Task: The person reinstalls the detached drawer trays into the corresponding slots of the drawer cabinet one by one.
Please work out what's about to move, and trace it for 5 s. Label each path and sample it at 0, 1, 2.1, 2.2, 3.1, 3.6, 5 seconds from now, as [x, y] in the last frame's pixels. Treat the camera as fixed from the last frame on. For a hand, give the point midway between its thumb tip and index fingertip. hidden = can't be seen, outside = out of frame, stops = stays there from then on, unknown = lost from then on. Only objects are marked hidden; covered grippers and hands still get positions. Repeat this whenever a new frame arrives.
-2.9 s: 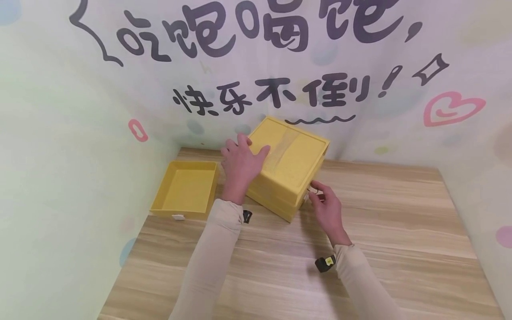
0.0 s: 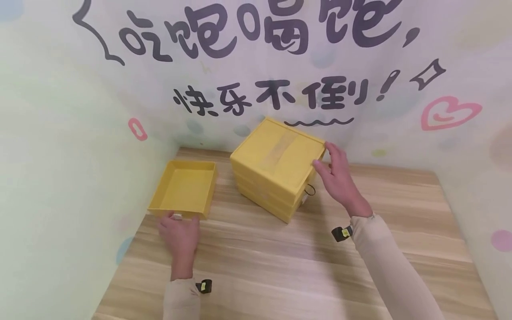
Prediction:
yellow drawer cabinet: [278, 167] [281, 170] [290, 174] [291, 174] [289, 175] [290, 176] [303, 180]
yellow drawer tray with white tab: [185, 188] [185, 188] [185, 188] [185, 188] [184, 188] [185, 188] [199, 194]
yellow drawer tray with black loop handle: [306, 187] [306, 192] [306, 204] [307, 205] [306, 205] [304, 209] [304, 217]
left hand: [182, 216] [186, 218] [176, 214] [177, 214] [172, 213] [173, 214] [175, 215]
right hand: [319, 151] [322, 152] [328, 169] [329, 170] [320, 149] [321, 152] [338, 164]

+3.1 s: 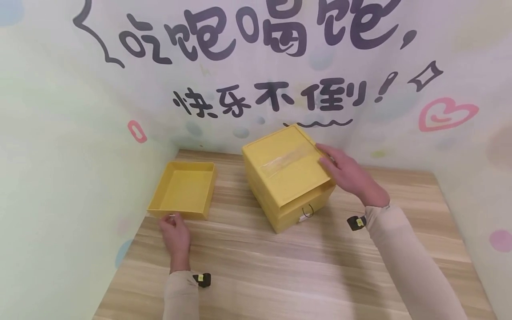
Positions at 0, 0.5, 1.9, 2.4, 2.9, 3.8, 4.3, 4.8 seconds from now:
yellow drawer cabinet: [288, 176] [288, 177] [301, 180] [305, 181] [307, 179] [307, 179] [313, 179] [325, 178]
yellow drawer tray with white tab: [184, 189] [185, 190] [198, 195] [203, 192] [211, 191] [216, 193] [222, 193] [234, 192]
yellow drawer tray with black loop handle: [305, 206] [303, 210] [303, 218] [297, 214] [296, 210] [295, 212] [295, 208] [297, 202]
left hand: [172, 214] [172, 215] [175, 217] [178, 214] [179, 211] [179, 207] [184, 205] [195, 202]
right hand: [319, 150] [319, 153] [337, 165] [345, 192] [340, 178] [347, 146] [356, 152] [371, 163]

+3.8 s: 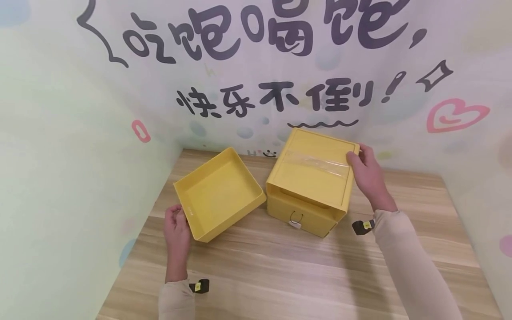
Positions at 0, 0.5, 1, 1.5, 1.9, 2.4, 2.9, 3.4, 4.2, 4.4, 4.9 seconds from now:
yellow drawer cabinet: [311, 180] [317, 180] [330, 180] [339, 179] [343, 180] stops
yellow drawer tray with white tab: [219, 194] [226, 194] [237, 192] [249, 190] [258, 188] [265, 187] [270, 186] [276, 186] [283, 184] stops
yellow drawer tray with black loop handle: [299, 213] [299, 209] [301, 204] [303, 197] hidden hidden hidden hidden hidden hidden hidden
left hand: [182, 208] [188, 206] [199, 202] [209, 199] [218, 195] [224, 192] [230, 190] [238, 187] [250, 186] [253, 188] [257, 187]
right hand: [352, 147] [362, 153] [377, 165] [388, 177] [391, 183] stops

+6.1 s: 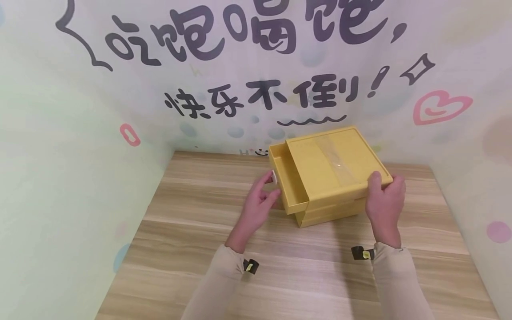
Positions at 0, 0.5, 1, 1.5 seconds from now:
left hand: [275, 180] [285, 179] [293, 179] [294, 178]

